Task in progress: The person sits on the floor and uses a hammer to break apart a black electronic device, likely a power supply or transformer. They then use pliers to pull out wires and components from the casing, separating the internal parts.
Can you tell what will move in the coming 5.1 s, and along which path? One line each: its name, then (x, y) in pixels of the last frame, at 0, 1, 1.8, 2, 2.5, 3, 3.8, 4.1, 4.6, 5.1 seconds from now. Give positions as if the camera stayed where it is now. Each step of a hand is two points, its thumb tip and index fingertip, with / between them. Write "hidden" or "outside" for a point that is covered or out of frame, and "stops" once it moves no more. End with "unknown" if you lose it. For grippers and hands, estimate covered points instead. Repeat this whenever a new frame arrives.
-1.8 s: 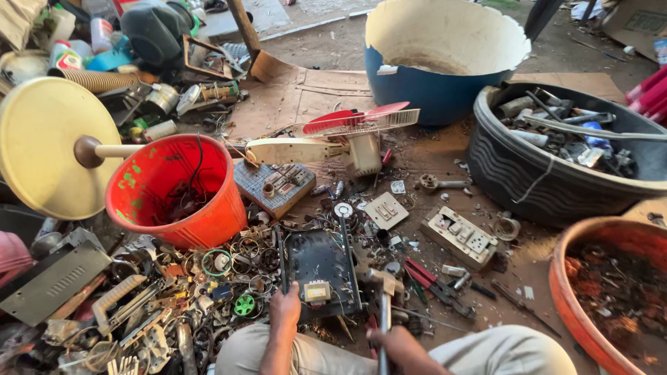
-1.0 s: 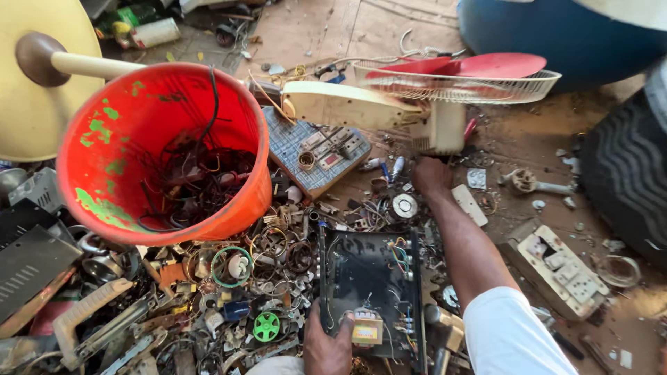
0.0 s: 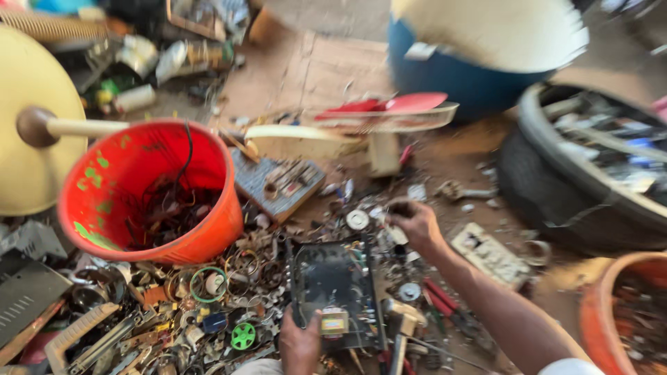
black electronic device casing with transformer: (333, 295) (342, 276) (343, 285) (346, 284) (345, 288) (344, 290) (349, 289) stops
metal-handled hammer: (400, 346) (400, 346) (400, 346) (404, 357) (425, 355) (449, 355) outside outside stops
left hand: (319, 311)/(298, 303) (324, 300)/(310, 292) (316, 300)/(310, 301) (314, 292)/(315, 310) (309, 293)/(313, 306) (311, 293)/(318, 291) (326, 291)/(327, 288) (316, 290)/(328, 290) (321, 283)/(323, 295) (321, 284)/(323, 294)
right hand: (389, 218)/(388, 207) outside (420, 373)/(421, 354) outside/(407, 363) (419, 360)/(423, 342) (431, 348)/(431, 350) (413, 371)/(418, 348) (344, 358)/(342, 347) (344, 339)/(339, 328) (342, 335)/(341, 326)

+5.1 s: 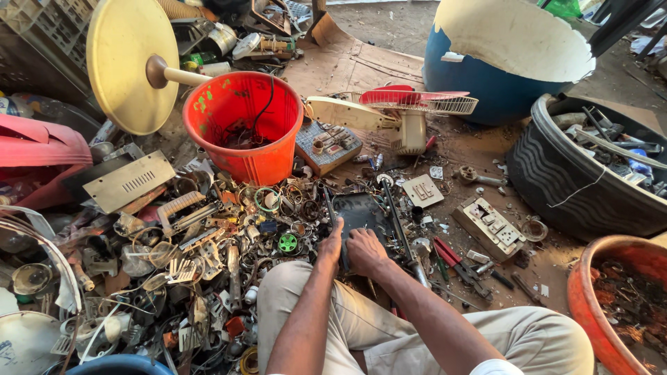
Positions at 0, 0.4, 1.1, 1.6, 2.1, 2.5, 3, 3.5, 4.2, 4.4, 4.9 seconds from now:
left hand: (340, 219)/(337, 239) (340, 218)/(335, 239) (340, 219)/(336, 240) (341, 218)/(335, 239) (341, 218)/(336, 236) (341, 218)/(336, 237) (342, 217)/(345, 230) (344, 222)/(343, 233) (322, 214)/(349, 223) (337, 230)/(348, 232) (343, 243)/(350, 242)
right hand: (352, 257)/(352, 251) (352, 260)/(350, 250) (351, 258)/(349, 249) (358, 253)/(348, 243) (353, 254)/(347, 245) (352, 254)/(353, 245) (367, 267)/(362, 235) (367, 262)/(354, 248) (366, 261)/(358, 238) (367, 257)/(362, 233) (375, 253)/(370, 231)

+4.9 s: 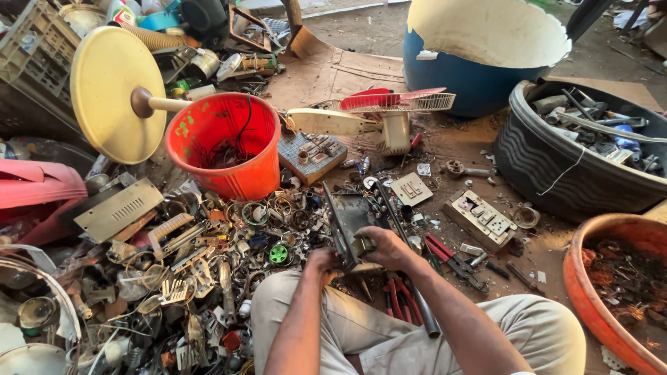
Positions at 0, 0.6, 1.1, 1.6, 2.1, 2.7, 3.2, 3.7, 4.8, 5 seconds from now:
black electronic device casing with transformer: (357, 224) (356, 233) (358, 232) (359, 232) (363, 234) (361, 239) (356, 236) (352, 232) (359, 234) (359, 234)
red-handled pliers: (399, 295) (399, 295) (399, 295) (399, 295) (399, 295) (395, 292) (395, 285) (402, 291) (394, 220) (395, 222)
left hand: (337, 250)/(344, 248) (354, 250)/(351, 243) (352, 250)/(346, 240) (352, 250)/(344, 233) (354, 250)/(343, 234) (352, 247)/(339, 237) (348, 245)/(337, 239) (378, 279)/(376, 263) (337, 228)/(332, 233) (337, 228)/(341, 232)
right hand: (363, 257)/(357, 236) (391, 244)/(387, 224) (382, 272)/(382, 259) (378, 266)/(380, 256) (392, 315)/(393, 315) (391, 292)/(391, 294) (397, 286)/(403, 293) (415, 284)/(418, 297) (397, 240)/(389, 210) (393, 243)/(385, 216)

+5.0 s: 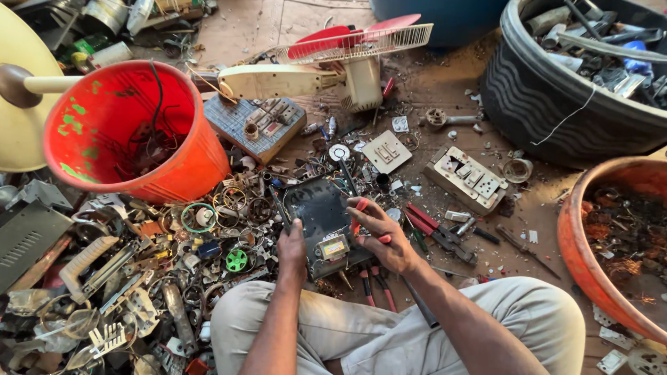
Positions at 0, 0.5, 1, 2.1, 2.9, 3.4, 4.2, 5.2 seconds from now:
black electronic device casing with transformer: (322, 224) (321, 224) (320, 222) (327, 224) (316, 230) (328, 230) (336, 256) (325, 256)
red-handled pliers: (361, 219) (362, 227) (359, 233) (358, 233) (370, 243) (369, 255) (382, 294) (375, 290)
left hand: (295, 221)/(302, 220) (295, 220)/(301, 218) (295, 219)/(301, 219) (331, 237)/(308, 210) (356, 247)/(354, 237) (320, 226)/(317, 211) (328, 225)/(306, 201) (350, 240)/(315, 202)
right hand: (361, 242)/(348, 211) (359, 243)/(348, 220) (353, 238)/(355, 213) (357, 241)/(344, 221) (354, 248)/(358, 208) (368, 261)/(379, 266) (392, 298)/(381, 301) (375, 298)/(378, 305)

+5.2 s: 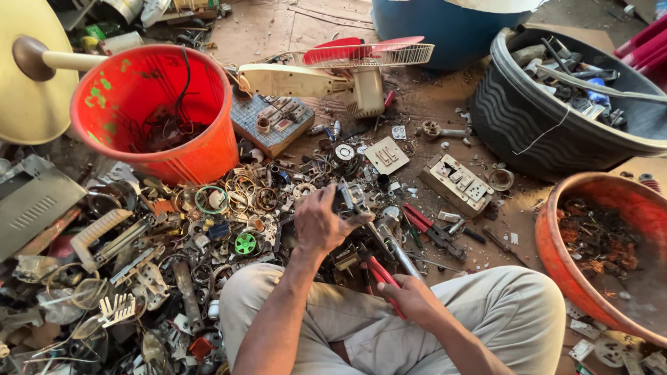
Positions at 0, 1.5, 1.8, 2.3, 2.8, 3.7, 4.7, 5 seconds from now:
left hand: (369, 222)/(334, 189) (383, 226)/(341, 190) stops
right hand: (380, 285)/(382, 292) (378, 282)/(373, 283) (379, 287)/(376, 285) (380, 295)/(378, 280) (391, 294)/(376, 285) (382, 295)/(383, 285) (376, 292)/(388, 284) (386, 298)/(380, 289)

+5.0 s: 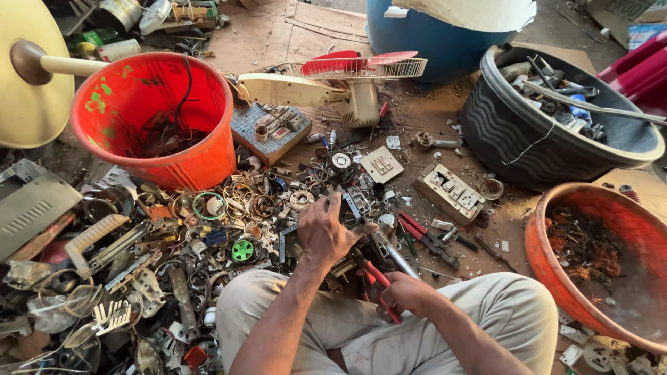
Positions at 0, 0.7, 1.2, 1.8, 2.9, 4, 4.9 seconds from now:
red-handled pliers: (376, 281) (371, 276) (379, 284) (375, 283) (418, 332) (372, 274) (375, 279)
left hand: (378, 231)/(336, 191) (375, 228)/(333, 190) (372, 227)/(332, 192) (371, 228)/(332, 193) (368, 225)/(329, 191) stops
right hand: (381, 303)/(375, 295) (379, 304)/(373, 296) (387, 310)/(375, 298) (378, 306)/(372, 299) (434, 359)/(419, 341) (383, 294)/(382, 291) (382, 296)/(374, 292)

